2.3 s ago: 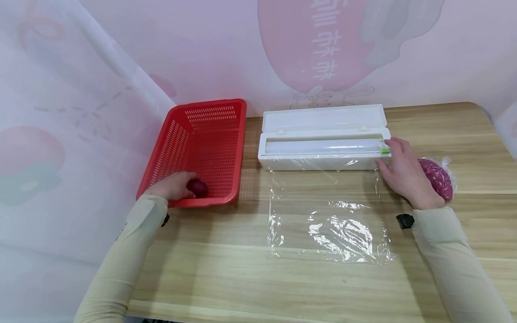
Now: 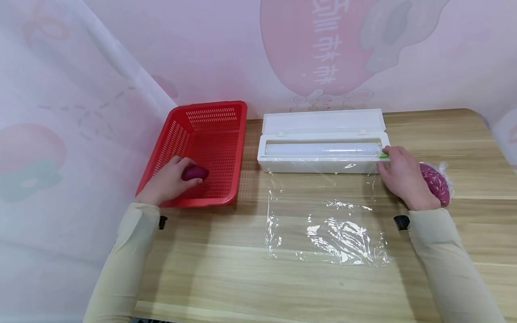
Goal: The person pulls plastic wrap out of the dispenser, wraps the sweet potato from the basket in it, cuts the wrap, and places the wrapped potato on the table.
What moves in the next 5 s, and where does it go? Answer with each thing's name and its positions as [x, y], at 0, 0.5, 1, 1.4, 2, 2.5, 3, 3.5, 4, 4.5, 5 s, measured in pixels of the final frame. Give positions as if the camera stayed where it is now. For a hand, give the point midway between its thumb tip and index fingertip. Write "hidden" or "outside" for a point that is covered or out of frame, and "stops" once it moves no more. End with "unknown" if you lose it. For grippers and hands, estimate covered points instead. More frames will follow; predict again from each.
purple sweet potato: [193, 173] [201, 167] [217, 165] [239, 168] [273, 175] [296, 184] [328, 200] [334, 203] [332, 203] [326, 197] [326, 197]
left hand: [191, 173] [198, 169] [214, 167] [237, 169] [269, 176] [291, 185] [320, 201] [326, 204] [325, 201] [287, 225] [269, 250]
right hand: [370, 156] [370, 156] [369, 157] [369, 157] [370, 156] [370, 156] [370, 157] [371, 156] [366, 174] [355, 232] [361, 258]

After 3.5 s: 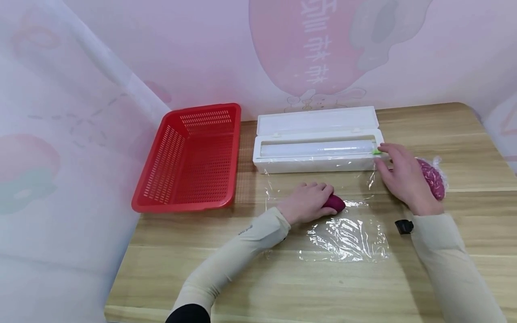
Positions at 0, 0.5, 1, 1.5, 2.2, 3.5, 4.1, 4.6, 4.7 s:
clear plastic wrap sheet: [326, 221] [326, 221] [326, 221] [323, 220] [322, 216] [317, 189] stops
left hand: [323, 203] [322, 200] [285, 225] [267, 251] [264, 241] [264, 182] [262, 187] stops
right hand: [365, 154] [361, 172] [352, 230] [359, 255] [360, 246] [348, 187] [344, 190] stops

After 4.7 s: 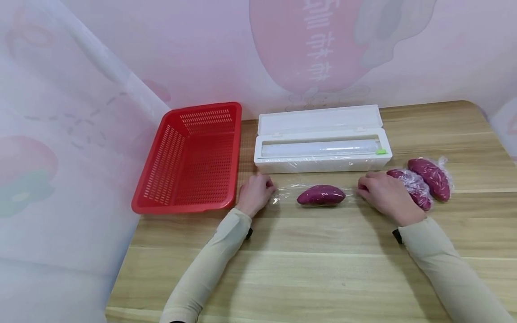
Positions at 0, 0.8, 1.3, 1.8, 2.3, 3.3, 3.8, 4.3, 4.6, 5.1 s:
clear plastic wrap sheet: [318, 191] [368, 197] stops
left hand: [264, 188] [281, 179] [341, 163] [362, 167] [360, 173] [373, 150] [369, 153] [366, 152] stops
right hand: [349, 192] [373, 150] [374, 151] [374, 152] [369, 152] stops

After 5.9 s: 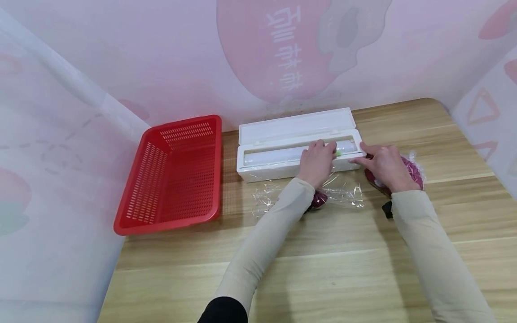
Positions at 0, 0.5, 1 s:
green slide cutter: [338, 153] [328, 154] [303, 157]
left hand: [325, 154] [316, 155] [293, 159]

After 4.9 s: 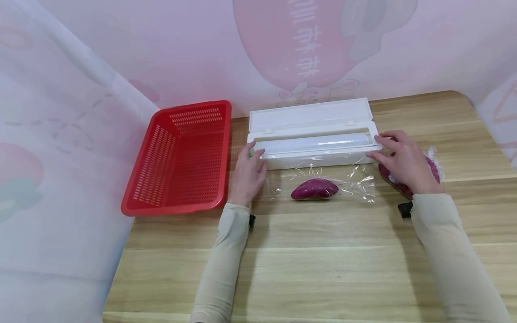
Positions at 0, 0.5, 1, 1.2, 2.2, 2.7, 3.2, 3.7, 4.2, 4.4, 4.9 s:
clear plastic wrap sheet: [317, 183] [316, 181] [316, 182] [315, 182] [314, 184] [312, 194] [317, 196] [323, 196] [320, 196] stops
left hand: [255, 155] [251, 159] [259, 163] [267, 167] [302, 184] [302, 181] [308, 195] [306, 195] [302, 193] [301, 192] [305, 191]
right hand: [361, 147] [358, 151] [352, 157] [345, 163] [308, 187] [308, 194] [313, 201] [327, 194] [316, 191] [314, 190] [311, 192]

